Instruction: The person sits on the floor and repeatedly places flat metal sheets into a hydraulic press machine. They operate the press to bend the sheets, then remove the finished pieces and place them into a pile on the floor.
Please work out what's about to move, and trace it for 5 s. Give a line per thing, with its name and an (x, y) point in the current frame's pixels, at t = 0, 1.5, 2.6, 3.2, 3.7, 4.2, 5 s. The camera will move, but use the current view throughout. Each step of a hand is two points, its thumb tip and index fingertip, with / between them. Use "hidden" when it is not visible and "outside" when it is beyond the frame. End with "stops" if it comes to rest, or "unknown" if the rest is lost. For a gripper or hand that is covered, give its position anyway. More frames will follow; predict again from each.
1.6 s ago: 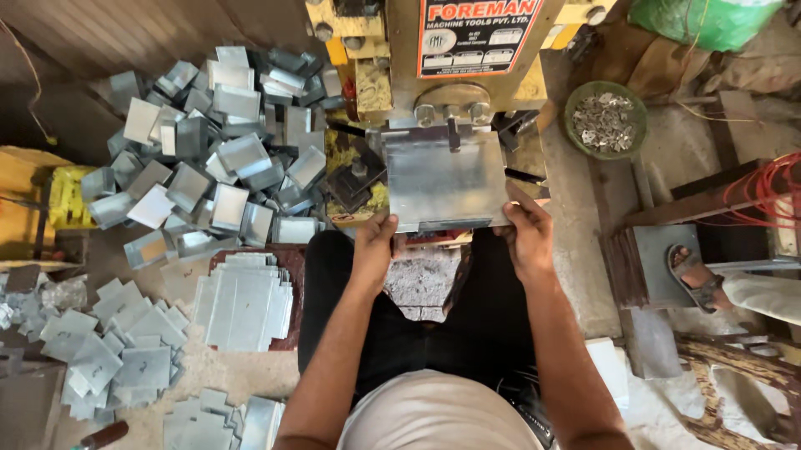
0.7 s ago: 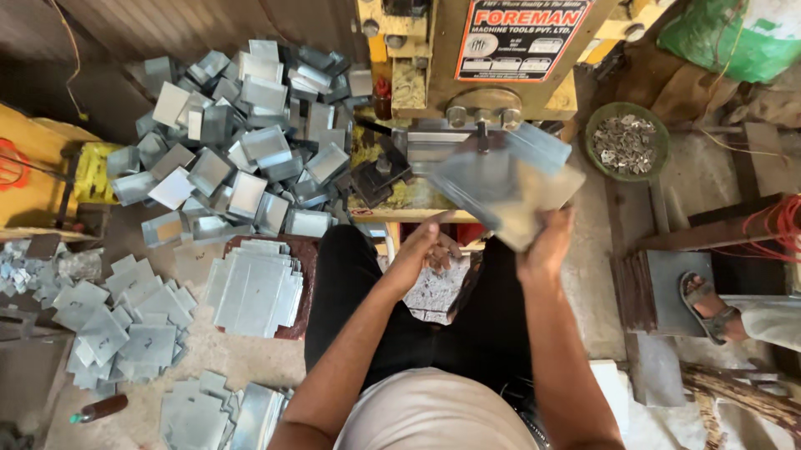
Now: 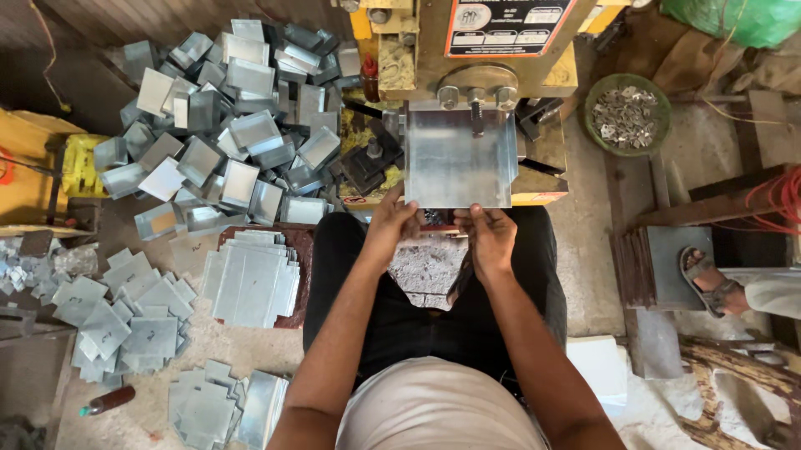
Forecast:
galvanized metal sheet: (458, 157) (464, 160) (457, 141) (459, 145) (398, 236) (165, 155) hidden
galvanized metal sheet: (250, 280) (250, 280) (250, 280) (250, 280) (250, 280) (250, 280) (253, 299)
left hand: (413, 206)/(410, 184) (416, 207)/(407, 179) (416, 182)/(389, 155) (398, 189)/(395, 160) (376, 261)/(374, 252) (281, 228)/(269, 218) (235, 326)/(237, 338)
right hand: (474, 206)/(468, 211) (521, 178)/(516, 173) (486, 178)/(509, 151) (509, 192)/(515, 156) (437, 252)/(447, 215) (400, 292)/(388, 275) (415, 278)/(404, 269)

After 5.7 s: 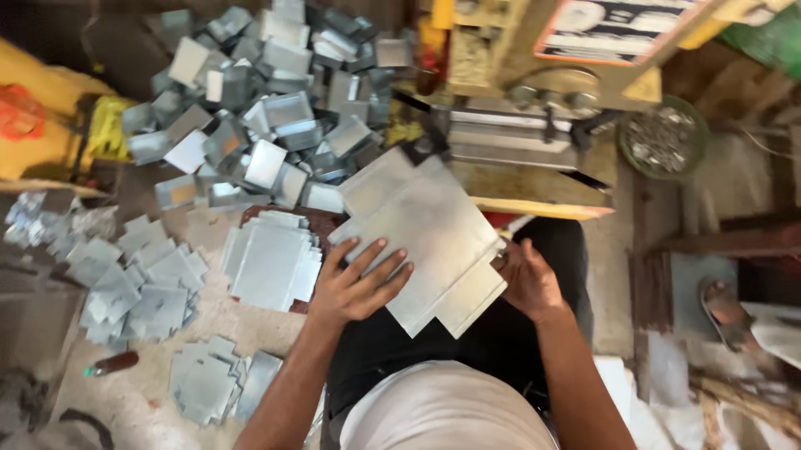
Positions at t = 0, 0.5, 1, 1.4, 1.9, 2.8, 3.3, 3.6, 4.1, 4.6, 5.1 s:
galvanized metal sheet: (419, 244) (492, 195) (499, 176) (497, 172) (497, 157) (493, 167) (496, 170) (504, 155) (510, 165) (496, 158) (496, 153)
left hand: (397, 272)/(407, 266) (420, 218)/(435, 222) (442, 204)/(449, 197) (420, 185)/(443, 190) (418, 191)/(446, 177) (438, 207)/(446, 200) (424, 186)/(434, 208) (412, 190)/(449, 193) (462, 196)/(471, 198) (446, 199)/(448, 183) (478, 227)/(476, 223)
right hand: (526, 242)/(485, 241) (535, 244)/(532, 227) (549, 216)/(559, 187) (585, 199)/(556, 179) (557, 163)/(553, 163) (551, 222)/(559, 194) (587, 203)/(558, 194) (596, 176)/(561, 173) (522, 208)/(516, 206) (506, 210)/(509, 210) (506, 215)/(512, 204)

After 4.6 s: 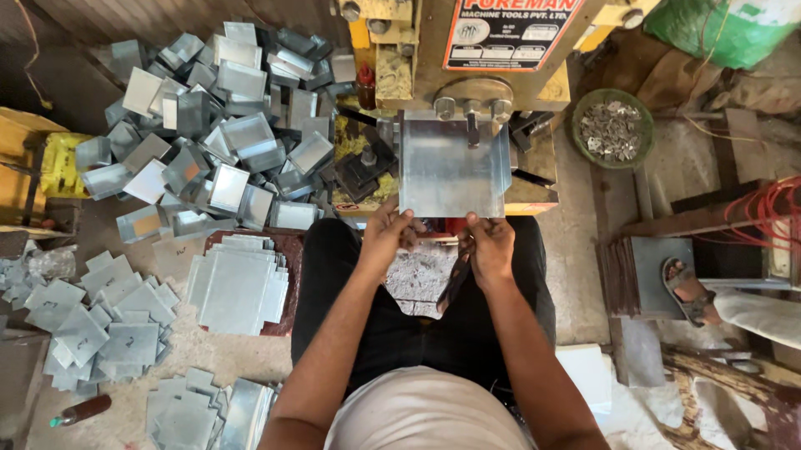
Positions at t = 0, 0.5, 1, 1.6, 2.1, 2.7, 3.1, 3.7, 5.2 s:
galvanized metal sheet: (453, 167) (453, 162) (451, 161) (470, 201) (455, 167) (451, 153) (453, 153) (460, 210) (236, 102)
left hand: (409, 212)/(409, 196) (442, 236)/(442, 232) (460, 195)/(464, 218) (382, 202)/(421, 195) (432, 222)/(399, 183) (405, 194)/(395, 161) (405, 186)/(383, 188) (395, 224)/(405, 227) (232, 306)/(234, 310)
right hand: (469, 216)/(472, 216) (470, 221)/(475, 209) (529, 214)/(499, 213) (564, 196)/(516, 182) (529, 194)/(511, 169) (482, 192)/(503, 167) (480, 192)/(512, 165) (521, 223)/(534, 212) (430, 272)/(420, 270)

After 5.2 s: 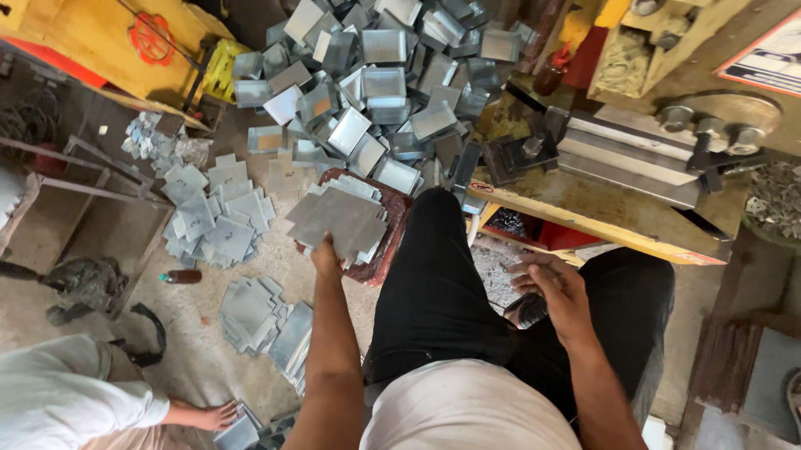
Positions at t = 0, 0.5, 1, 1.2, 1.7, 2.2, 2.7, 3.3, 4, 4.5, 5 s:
galvanized metal sheet: (337, 221) (528, 265) (597, 220) (609, 196) (612, 188) (617, 167) (593, 185) (615, 176) (613, 173) (613, 168) (604, 167)
left hand: (328, 224)/(326, 228) (474, 239)/(498, 230) (526, 230)/(528, 224) (530, 203)/(538, 204) (525, 192)/(543, 199) (517, 172)/(558, 176) (548, 216)/(549, 185) (533, 197)/(539, 205) (513, 171)/(551, 202) (543, 191)/(544, 194) (534, 189)/(540, 185)
right hand: (534, 268)/(523, 262) (635, 275)/(574, 260) (640, 258)/(644, 232) (656, 236)/(674, 209) (706, 215)/(676, 196) (700, 183)/(688, 170) (652, 283)/(648, 267) (658, 233)/(680, 206) (729, 195)/(673, 183) (611, 227)/(602, 221) (596, 223)/(589, 223)

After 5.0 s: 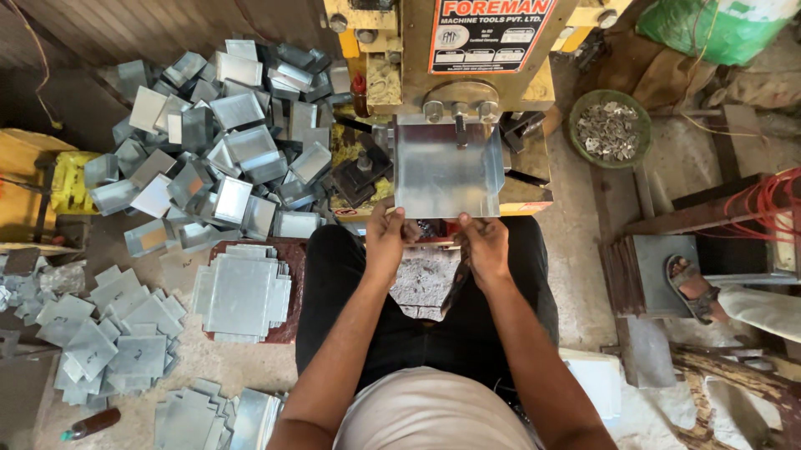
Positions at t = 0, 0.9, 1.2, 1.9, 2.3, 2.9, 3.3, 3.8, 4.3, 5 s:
galvanized metal sheet: (447, 169) (449, 173) (450, 157) (453, 168) (449, 155) (456, 151) (444, 195) (396, 235) (351, 204) (276, 153)
galvanized metal sheet: (242, 294) (242, 294) (242, 294) (242, 294) (242, 294) (242, 294) (242, 294) (242, 294) (242, 294) (168, 342)
left hand: (402, 207)/(407, 201) (440, 243)/(443, 249) (461, 174)/(459, 199) (432, 220)/(399, 185) (412, 193)/(393, 160) (417, 191)/(390, 168) (393, 220)/(387, 201) (364, 258)/(371, 255) (307, 291)/(293, 279) (261, 342)/(233, 358)
right hand: (463, 215)/(460, 217) (462, 217)/(464, 209) (508, 208)/(488, 198) (477, 207)/(511, 180) (474, 190)/(500, 157) (478, 192)/(513, 166) (489, 210)/(494, 197) (443, 278)/(439, 240) (389, 309)/(382, 301) (418, 288)/(412, 285)

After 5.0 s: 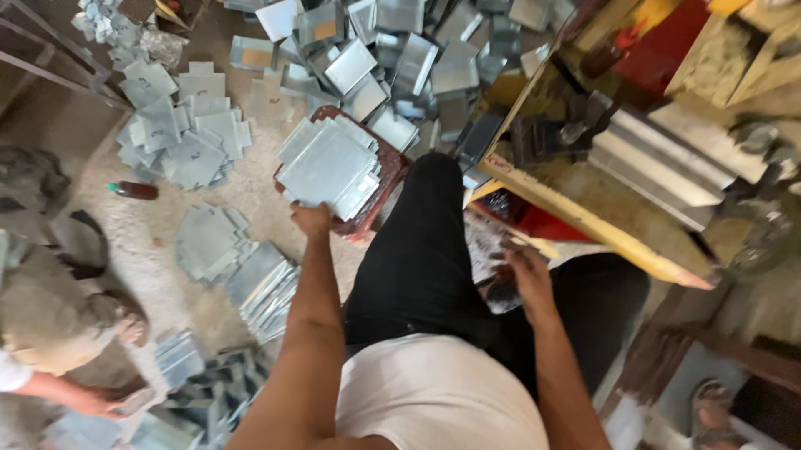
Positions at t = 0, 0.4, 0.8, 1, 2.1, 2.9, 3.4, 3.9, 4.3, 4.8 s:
galvanized metal sheet: (325, 167) (355, 121) outside (646, 146) (651, 169) (662, 146) (659, 187) (621, 170) (621, 165) (628, 164)
left hand: (324, 200)/(292, 198) (338, 127)/(310, 130) (450, 58)/(450, 59) (505, 167)/(542, 150) (564, 165)/(572, 163) (559, 141)/(585, 155) (601, 195)/(610, 171) (577, 177)/(580, 169) (574, 168)/(581, 159) (559, 131)/(570, 168)
right hand: (510, 252)/(503, 245) (590, 237)/(584, 229) (669, 213)/(654, 204) (639, 225)/(611, 213) (671, 228)/(695, 208) (742, 222)/(701, 203) (623, 297)/(602, 267) (676, 259)/(687, 237) (673, 243)/(689, 217) (741, 252)/(691, 217)

